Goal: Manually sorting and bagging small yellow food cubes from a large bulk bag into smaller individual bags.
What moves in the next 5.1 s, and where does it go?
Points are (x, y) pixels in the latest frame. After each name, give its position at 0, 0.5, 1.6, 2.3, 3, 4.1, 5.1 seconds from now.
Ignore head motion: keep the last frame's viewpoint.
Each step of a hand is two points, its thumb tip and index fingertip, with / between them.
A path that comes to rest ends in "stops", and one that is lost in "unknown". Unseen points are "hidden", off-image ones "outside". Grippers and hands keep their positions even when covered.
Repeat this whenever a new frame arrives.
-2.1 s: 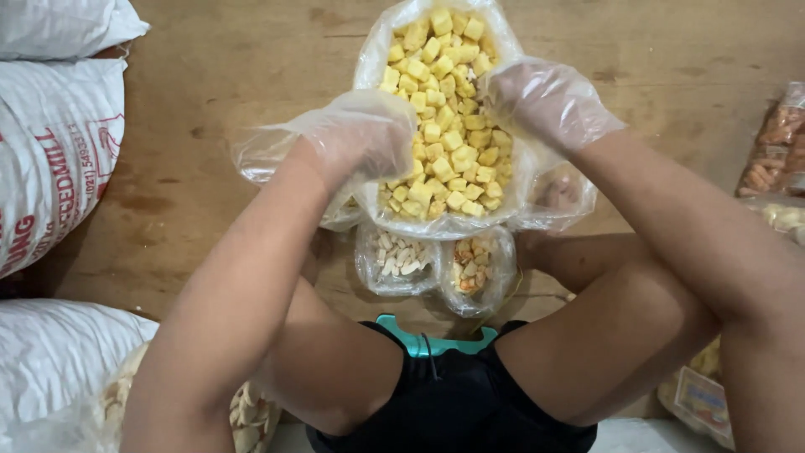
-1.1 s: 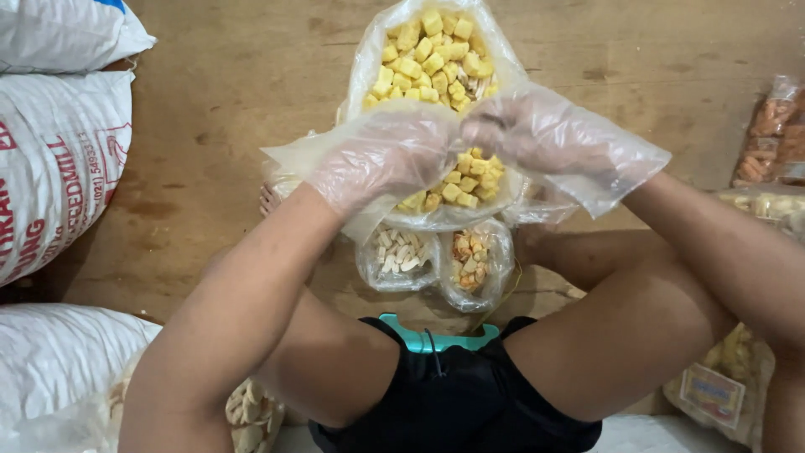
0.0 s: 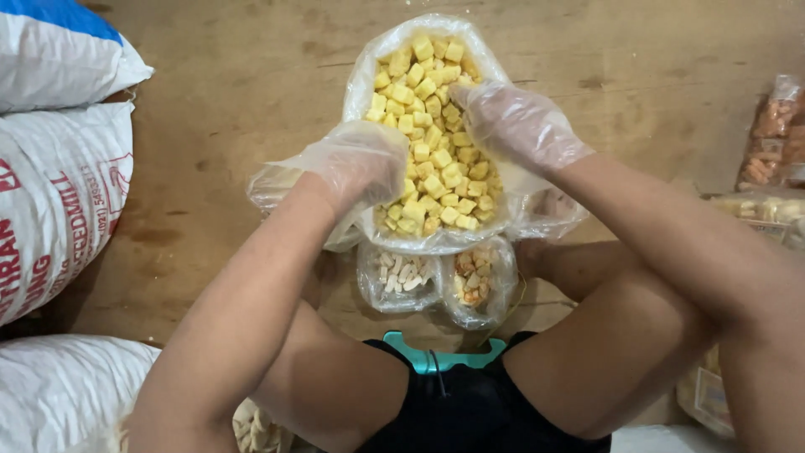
left hand: (372, 169)/(378, 189) (404, 162)/(399, 162) (398, 160)/(396, 156) (396, 149)/(394, 149) (409, 130)/(408, 145) (394, 186)/(387, 181) (418, 180)/(391, 191)
right hand: (485, 113)/(451, 80) (483, 111)/(467, 101) (462, 141)/(468, 147) (428, 127)/(428, 128) (443, 109)/(442, 111) (477, 161)/(493, 162) (464, 134)/(456, 138)

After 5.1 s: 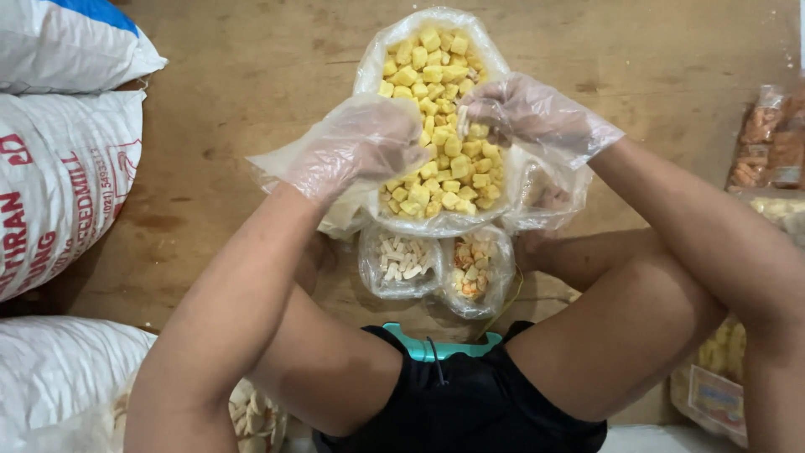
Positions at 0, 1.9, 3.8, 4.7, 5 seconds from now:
small plastic bag of yellow snack pieces: (333, 204) (333, 204) (333, 204) (313, 205) (310, 207)
left hand: (422, 155)/(396, 163) (319, 176)/(300, 164) (323, 218)/(264, 193) (255, 241)/(245, 210) (288, 232)/(257, 200)
right hand: (467, 113)/(459, 118) (507, 108)/(478, 106) (357, 277)/(369, 257) (320, 188)/(337, 193) (324, 206)/(332, 209)

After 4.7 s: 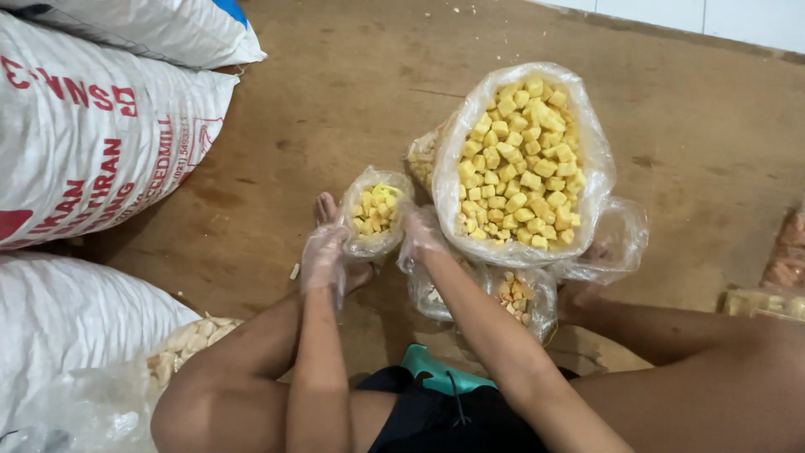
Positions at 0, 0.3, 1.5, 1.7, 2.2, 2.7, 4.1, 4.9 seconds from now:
small plastic bag of yellow snack pieces: (376, 213) (376, 214) (379, 220) (384, 221) (388, 197) (395, 202) stops
small plastic bag of white snack pieces: (436, 291) (436, 291) (436, 291) (436, 291) (436, 291) (436, 291) (448, 285) (455, 286)
left hand: (312, 234)/(310, 203) (353, 232)/(330, 196) (353, 232)/(355, 199) (379, 260)/(352, 197) (365, 219)/(361, 177) (349, 247)/(342, 243) (431, 300)/(433, 279) (436, 296)/(419, 259)
right hand: (395, 198)/(404, 207) (392, 216)/(397, 220) (384, 211)/(388, 206) (400, 243)/(404, 199) (409, 221)/(414, 171) (485, 290)/(485, 280) (458, 298)/(472, 265) (492, 286)/(469, 262)

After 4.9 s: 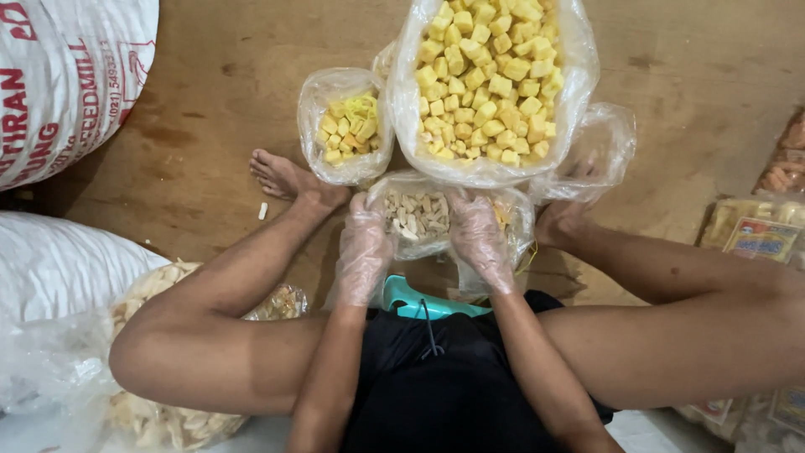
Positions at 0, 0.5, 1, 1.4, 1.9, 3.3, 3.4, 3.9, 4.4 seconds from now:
small plastic bag of orange-white snack pieces: (509, 223) (509, 223) (509, 223) (505, 237) (502, 253) (506, 219) (507, 219) (515, 225) (515, 225)
left hand: (395, 227)/(376, 188) (386, 229)/(359, 192) (488, 260)/(471, 261) (480, 221)/(489, 224) (457, 247)/(458, 251) (508, 264)/(493, 220) (510, 270)/(493, 227) (411, 240)/(370, 245) (410, 230)/(389, 225)
right hand: (455, 213)/(431, 188) (445, 221)/(425, 193) (513, 234)/(521, 228) (538, 221)/(529, 221) (549, 222)/(546, 215) (547, 176)/(583, 158) (541, 184)/(567, 166) (566, 191)/(567, 185) (589, 182)/(590, 174)

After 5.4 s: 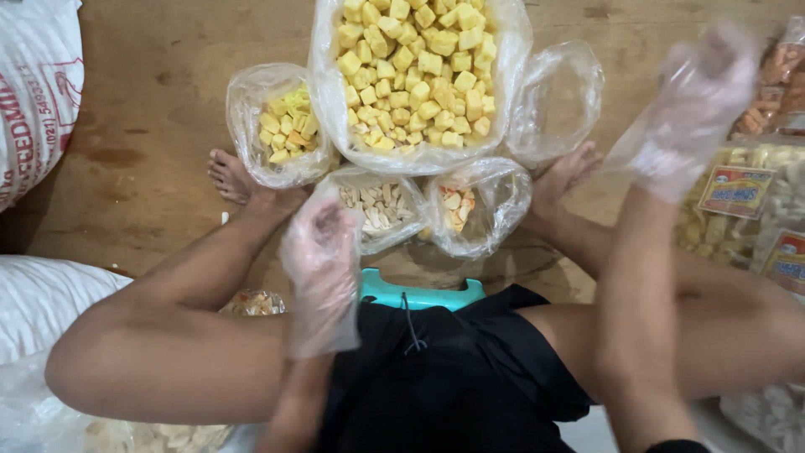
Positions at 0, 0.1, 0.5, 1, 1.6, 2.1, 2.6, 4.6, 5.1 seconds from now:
left hand: (354, 216)/(333, 210) (348, 226)/(339, 233) (348, 134)/(344, 159) (377, 124)/(360, 129) (371, 112)/(362, 119) (364, 163)/(362, 162) (347, 134)/(337, 143) (354, 116)/(351, 137) (356, 90)/(346, 121)
right hand: (686, 64)/(723, 64) (726, 42)/(757, 58) (508, 97)/(514, 127) (491, 106)/(464, 100) (450, 128)/(462, 130) (450, 122)/(459, 131) (422, 132)/(434, 145) (409, 118)/(397, 116) (397, 101)/(402, 103)

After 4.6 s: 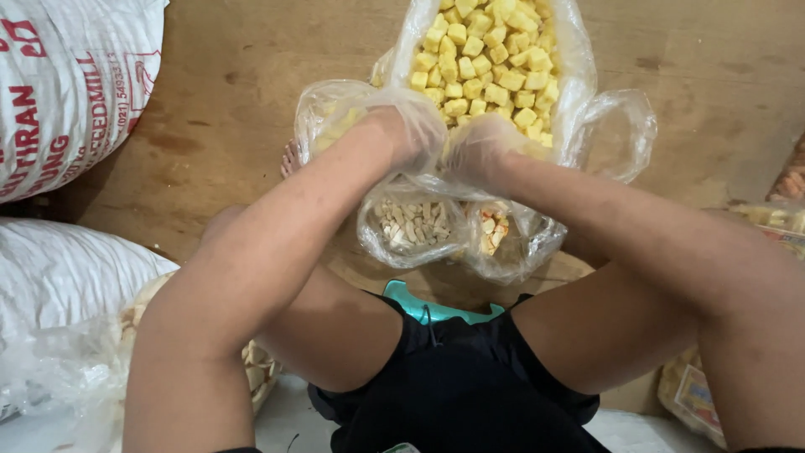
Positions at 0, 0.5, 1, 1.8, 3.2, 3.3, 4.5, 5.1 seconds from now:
left hand: (420, 140)/(415, 160) (426, 117)/(413, 145) (456, 103)/(440, 127) (404, 239)/(409, 206) (417, 221)/(410, 203) (409, 241)/(407, 215) (406, 151)/(400, 158) (402, 157)/(399, 154)
right hand: (464, 145)/(451, 142) (463, 131)/(464, 133) (467, 118)/(458, 118) (490, 105)/(469, 113) (472, 171)/(455, 178) (466, 180)/(458, 187) (471, 123)/(476, 133) (468, 137)/(468, 147)

